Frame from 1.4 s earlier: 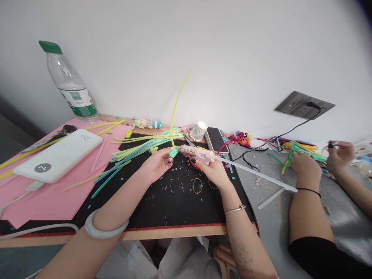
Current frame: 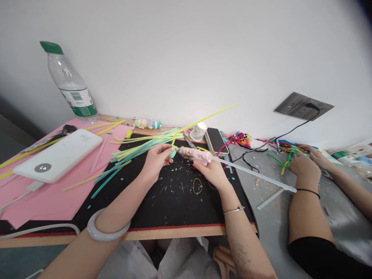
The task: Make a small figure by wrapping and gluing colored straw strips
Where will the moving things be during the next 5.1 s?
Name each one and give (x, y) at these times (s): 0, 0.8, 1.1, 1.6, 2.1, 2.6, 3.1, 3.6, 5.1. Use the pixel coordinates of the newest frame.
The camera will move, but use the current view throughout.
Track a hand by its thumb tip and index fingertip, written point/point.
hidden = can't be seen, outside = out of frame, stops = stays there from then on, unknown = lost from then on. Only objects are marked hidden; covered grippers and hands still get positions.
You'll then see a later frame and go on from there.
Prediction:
pink hot glue gun: (198, 155) (199, 155) (199, 155) (199, 155) (200, 155) (198, 157) (234, 150) (238, 158) (242, 163)
left hand: (176, 149)/(173, 148) (172, 147)/(171, 146) (172, 147)/(172, 146) (172, 147)/(172, 146) (171, 148)/(171, 146) (169, 146)/(169, 144) (169, 145)/(167, 143) stops
right hand: (195, 162)/(190, 153) (195, 162)/(192, 153) (195, 162)/(192, 153) (196, 162)/(192, 153) (196, 162)/(192, 153) (196, 164)/(192, 156) (233, 160)/(234, 154) (244, 166)/(243, 158) (191, 145)/(192, 155)

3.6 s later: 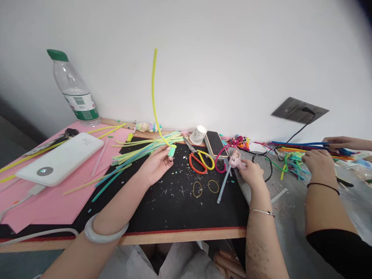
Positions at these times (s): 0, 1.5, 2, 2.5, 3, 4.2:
right hand: (243, 169)/(242, 161) (191, 148)/(192, 158) (188, 151)/(190, 159) (190, 149)/(191, 158) (193, 146)/(192, 152) (194, 148)/(188, 148)

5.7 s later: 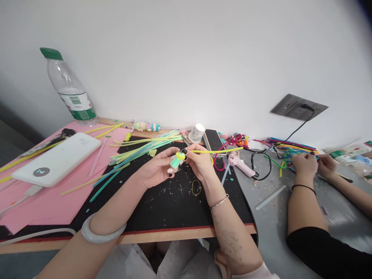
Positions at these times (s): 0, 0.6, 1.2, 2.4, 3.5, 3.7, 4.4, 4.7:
small green figure with long yellow strip: (177, 160) (181, 170) (178, 165) (172, 150) (176, 151) (181, 156) (174, 153) (174, 152)
left hand: (176, 158)/(179, 152) (182, 167)/(184, 160) (181, 163)/(175, 159) (170, 150)/(168, 147) (177, 151)/(176, 149) (180, 157)/(182, 155) (176, 151)/(174, 151) (176, 151)/(174, 150)
right hand: (185, 151)/(188, 151) (183, 158)/(185, 153) (184, 155)/(182, 154) (180, 155)/(176, 158) (182, 152)/(182, 155) (190, 146)/(191, 150) (224, 151)/(221, 146) unknown

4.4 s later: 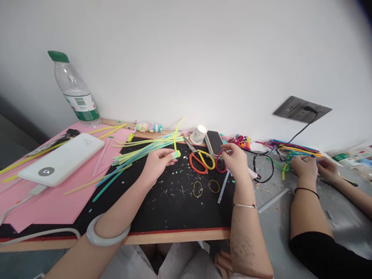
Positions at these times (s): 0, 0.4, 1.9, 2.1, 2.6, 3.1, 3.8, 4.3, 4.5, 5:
pink hot glue gun: (249, 171) hidden (202, 159) (201, 159) (200, 160) (200, 160) (200, 160) (199, 161) (207, 157) (247, 157)

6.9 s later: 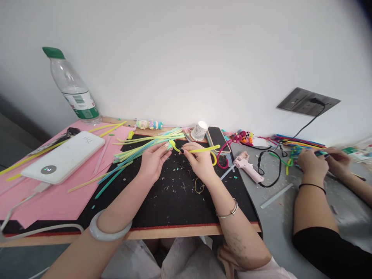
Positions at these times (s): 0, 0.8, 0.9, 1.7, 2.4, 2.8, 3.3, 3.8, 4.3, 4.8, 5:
small green figure with long yellow strip: (171, 145) (173, 143) (175, 144) (179, 154) (188, 166) (179, 156) (175, 149) (183, 157) (180, 154) (178, 152) (178, 151)
left hand: (169, 145)/(168, 143) (168, 146)/(170, 143) (170, 148)/(172, 144) (180, 157)/(182, 155) (189, 163)/(185, 164) (179, 153)/(177, 154) (174, 147)/(174, 148) (181, 155)/(184, 157) (178, 152)/(180, 154) (174, 150)/(176, 152) (174, 150)/(176, 151)
right hand: (185, 150)/(180, 155) (188, 146)/(186, 147) (188, 146)/(188, 145) (187, 150)/(189, 149) (189, 152)/(189, 154) (186, 152)/(182, 153) (181, 156)/(175, 157) (193, 145)/(193, 152) (208, 145)/(204, 146) (246, 171)/(251, 163) (245, 170)/(251, 164)

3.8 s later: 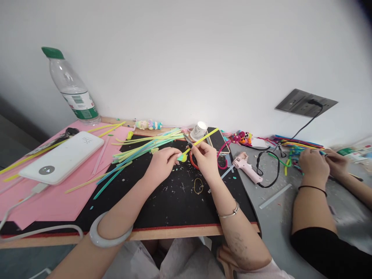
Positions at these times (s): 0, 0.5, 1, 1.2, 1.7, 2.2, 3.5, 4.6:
small green figure with long yellow strip: (183, 157) (179, 155) (178, 152) (177, 152) (178, 153) (181, 156) (181, 154) (183, 158)
pink hot glue gun: (246, 167) (246, 167) (244, 163) (244, 161) (239, 148) (205, 161) (202, 162) (206, 159)
left hand: (180, 155)/(183, 157) (177, 153)/(180, 155) (173, 150)/(175, 152) (173, 150)/(175, 152) (174, 151)/(177, 153) (178, 154)/(181, 156) (177, 153)/(180, 154) (180, 156)/(184, 158)
right hand: (192, 145)/(193, 153) (207, 145)/(203, 147) (245, 172)/(250, 164) (244, 171)/(249, 164) (237, 159)/(241, 151) (203, 167)/(198, 158) (202, 170)/(195, 162) (205, 166)/(199, 157)

